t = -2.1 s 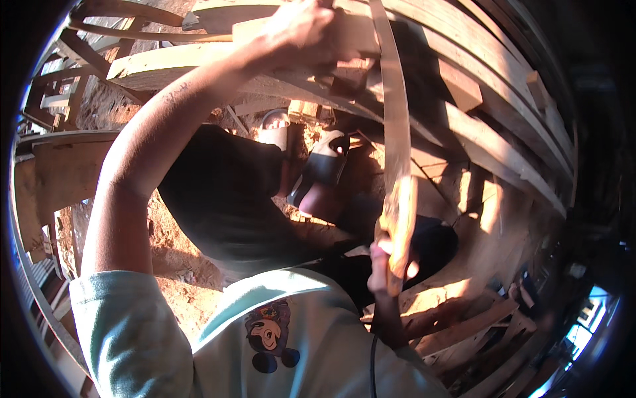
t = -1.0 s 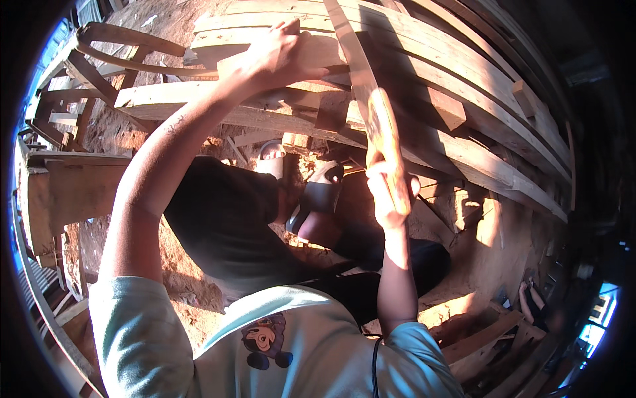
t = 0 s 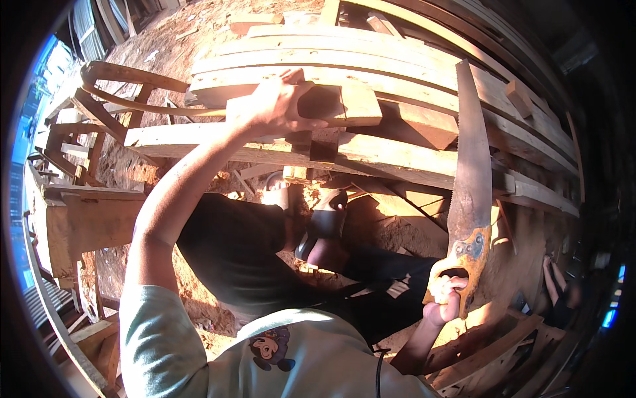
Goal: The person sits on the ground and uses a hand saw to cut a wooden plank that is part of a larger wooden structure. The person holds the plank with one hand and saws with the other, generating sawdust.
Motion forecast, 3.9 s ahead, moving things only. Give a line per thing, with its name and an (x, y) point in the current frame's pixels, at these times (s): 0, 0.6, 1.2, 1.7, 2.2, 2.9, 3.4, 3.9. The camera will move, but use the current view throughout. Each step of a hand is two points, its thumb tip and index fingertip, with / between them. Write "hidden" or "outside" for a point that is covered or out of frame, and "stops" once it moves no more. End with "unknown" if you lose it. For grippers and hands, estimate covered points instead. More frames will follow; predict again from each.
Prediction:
hand saw with orange handle: (471, 187) (469, 181) (465, 180) (468, 186) (424, 154) (409, 146) (401, 147) (405, 155)
short thick wooden plank: (303, 107) (304, 112) (331, 117) (333, 123) stops
left hand: (322, 129)/(309, 86) (323, 133)/(323, 95) (350, 143)/(332, 92) (355, 145)/(337, 102) (343, 153)/(323, 102) (342, 146)/(332, 91) stops
right hand: (449, 289)/(451, 286) (444, 289)/(446, 285) (442, 288)/(444, 285) (442, 291)/(443, 288) (431, 269)/(429, 263) (425, 263)/(419, 257) (419, 263)/(416, 257) (410, 266)/(409, 262)

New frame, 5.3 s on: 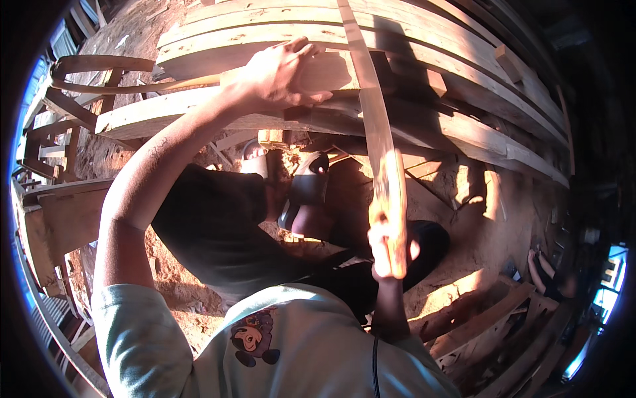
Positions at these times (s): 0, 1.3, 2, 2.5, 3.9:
hand saw with orange handle: (379, 129) (394, 127) (389, 106) (387, 108) (416, 144)
short thick wooden plank: (308, 76) (321, 54) (320, 57) (320, 51) (316, 60)
left hand: (325, 97)/(313, 51) (342, 76)/(328, 32) (348, 76)/(336, 39) (349, 69)/(342, 48) (350, 73)/(338, 48)
right hand: (389, 250)/(378, 231) (397, 228)/(398, 231) (381, 212)/(382, 206) (371, 216)/(379, 209) (426, 251)/(427, 245)

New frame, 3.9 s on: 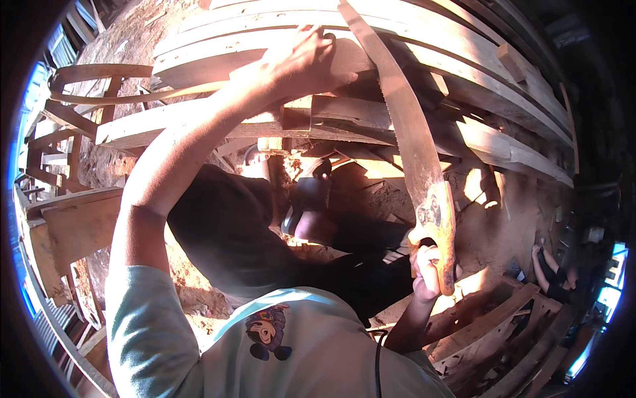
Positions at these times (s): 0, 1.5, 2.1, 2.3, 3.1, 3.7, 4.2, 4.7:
hand saw with orange handle: (417, 147) (413, 169) (423, 171) (411, 138) (431, 174) (418, 153) (416, 139) (418, 149)
short thick wooden plank: (312, 66) (321, 70) (314, 68) (326, 66) (309, 67) stops
left hand: (348, 79)/(334, 53) (350, 85)/(326, 32) (333, 83)/(325, 38) (349, 77)/(331, 43) (329, 86)/(319, 31) (334, 82)/(315, 34) (306, 82)/(338, 47) (306, 85)/(345, 55)
right hand: (428, 256)/(429, 249) (449, 263)/(442, 244) (432, 288)/(442, 267) (448, 256)/(435, 236) (444, 289)/(444, 284) (449, 255)/(438, 238) (457, 239)/(447, 223) (442, 251)/(440, 232)

